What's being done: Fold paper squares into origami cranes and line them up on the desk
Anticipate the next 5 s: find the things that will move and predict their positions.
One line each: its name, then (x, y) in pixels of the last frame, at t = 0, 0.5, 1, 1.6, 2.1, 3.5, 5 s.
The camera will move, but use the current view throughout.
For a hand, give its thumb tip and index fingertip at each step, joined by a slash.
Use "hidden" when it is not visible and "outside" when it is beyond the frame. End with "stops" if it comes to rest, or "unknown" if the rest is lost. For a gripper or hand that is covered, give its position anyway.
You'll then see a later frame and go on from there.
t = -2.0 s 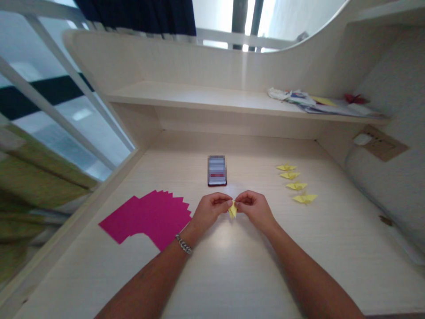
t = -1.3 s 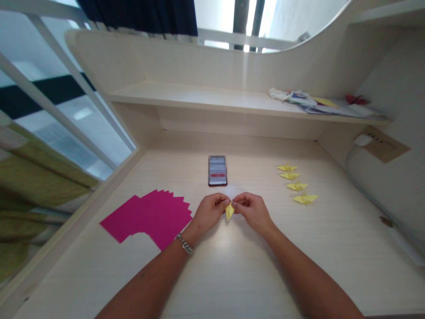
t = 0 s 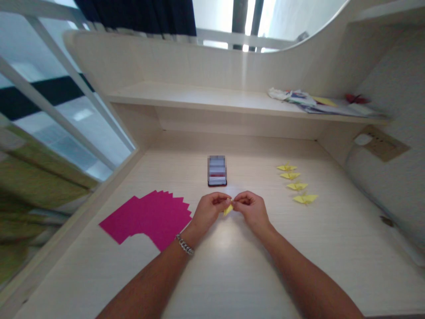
yellow origami crane: (228, 208) (229, 205) (233, 204) (232, 197) (232, 195) (230, 194) (233, 206)
left hand: (232, 202)/(231, 201) (234, 207)/(232, 210) (233, 204)/(233, 206) (233, 202)/(230, 200) (230, 199)/(230, 197) (228, 197)/(228, 193) (234, 203)/(228, 199)

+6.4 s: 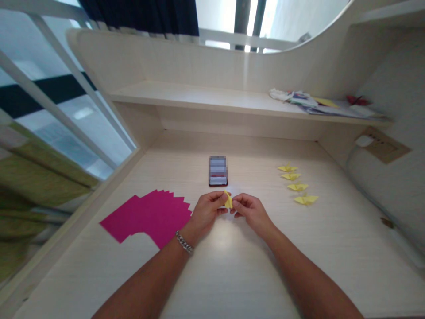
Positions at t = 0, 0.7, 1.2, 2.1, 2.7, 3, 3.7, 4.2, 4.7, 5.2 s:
left hand: (229, 197)/(231, 198) (233, 201)/(231, 199) (233, 206)/(232, 202) (234, 205)/(234, 203) (234, 201)/(234, 204) stops

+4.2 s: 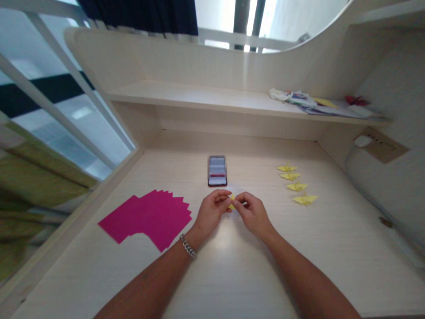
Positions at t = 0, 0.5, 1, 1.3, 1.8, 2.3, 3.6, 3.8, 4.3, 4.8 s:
left hand: (233, 200)/(231, 194) (232, 201)/(229, 200) (232, 199)/(231, 202) (231, 199)/(225, 197) (230, 200)/(227, 199) (232, 202)/(231, 202) (234, 203)/(232, 213) (234, 201)/(232, 214) (230, 197)/(230, 205) (228, 197)/(228, 206)
right hand: (234, 201)/(234, 205) (236, 199)/(234, 204) (237, 201)/(235, 203) (240, 198)/(240, 194) (242, 199)/(236, 198) (237, 201)/(236, 203) (235, 204)/(236, 213) (235, 203)/(237, 213) (241, 199)/(238, 204) (243, 198)/(240, 204)

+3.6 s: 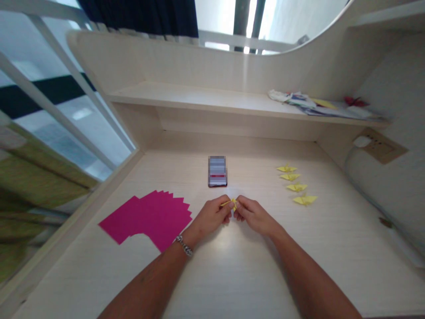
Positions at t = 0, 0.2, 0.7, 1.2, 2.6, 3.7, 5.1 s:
yellow origami crane: (234, 204) (234, 206) (235, 200) (235, 200) (241, 192) (237, 191) (315, 215)
left hand: (234, 203)/(232, 214) (234, 201)/(232, 215) (230, 197)/(230, 206) (228, 197)/(228, 207) (220, 192)/(217, 201) (232, 197)/(231, 205) (240, 211)/(237, 213)
right hand: (235, 204)/(236, 214) (235, 203)/(237, 213) (241, 199)/(238, 205) (243, 199)/(240, 205) (248, 188)/(249, 194) (241, 196)/(241, 196) (320, 222)/(315, 219)

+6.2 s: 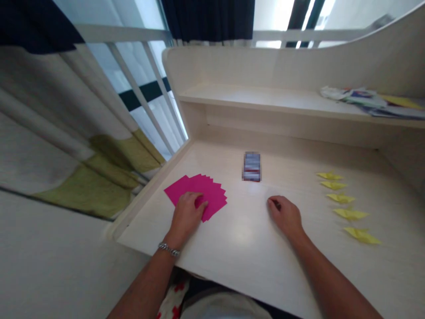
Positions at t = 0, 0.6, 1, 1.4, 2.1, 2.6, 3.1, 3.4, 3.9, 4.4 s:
pink paper square: (210, 201) (209, 200) (208, 198) (251, 201) (265, 209) (265, 212) (266, 206) (269, 196) (271, 187) (270, 186)
left hand: (206, 201)/(205, 196) (208, 198)/(201, 193) (207, 199)/(202, 190) (249, 198)/(244, 199) (246, 214)/(246, 215) (259, 224)/(264, 217) (262, 214)/(262, 213) (263, 192)/(261, 192) (265, 190)/(265, 187) (264, 195)/(264, 197)
right hand: (272, 202)/(269, 201) (271, 203)/(269, 202) (271, 203)/(268, 202) (263, 203)/(261, 204) (277, 206)/(280, 196) (270, 237)/(270, 219) (275, 215)/(272, 218) (281, 193)/(279, 195) (282, 195)/(280, 191) (283, 197)/(281, 195)

